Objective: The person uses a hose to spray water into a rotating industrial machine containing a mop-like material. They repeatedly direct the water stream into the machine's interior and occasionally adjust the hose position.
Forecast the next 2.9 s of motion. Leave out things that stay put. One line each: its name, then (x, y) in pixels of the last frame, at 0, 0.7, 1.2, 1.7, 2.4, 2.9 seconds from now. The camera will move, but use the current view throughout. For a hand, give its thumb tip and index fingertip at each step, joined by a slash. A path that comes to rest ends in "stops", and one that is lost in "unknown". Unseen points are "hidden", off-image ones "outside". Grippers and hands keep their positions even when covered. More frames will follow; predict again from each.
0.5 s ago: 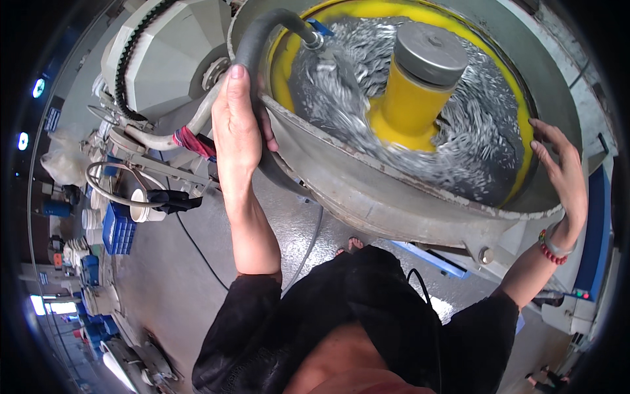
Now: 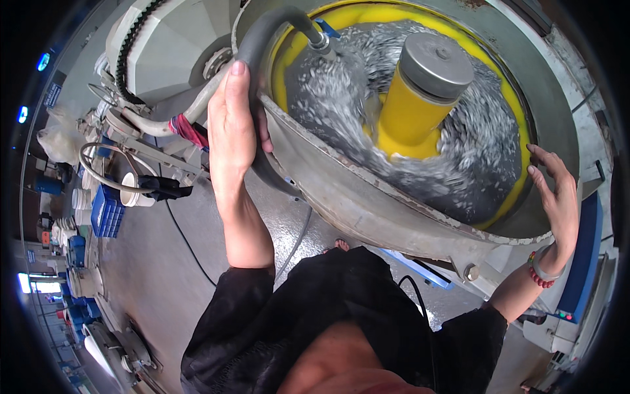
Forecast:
gray water hose with blue valve: (251, 47) (250, 43) (240, 46) (246, 46) (251, 47) (278, 67)
left hand: (232, 60)/(267, 84) (227, 63)/(258, 83) (223, 59)/(254, 80) (229, 60)/(261, 80) (235, 57)/(265, 82) (294, 74)/(299, 52)
right hand: (533, 168)/(534, 148) (533, 171)/(534, 151) (529, 168)/(531, 149) (530, 168)/(530, 147) (531, 169)/(532, 149) (547, 172)/(543, 152)

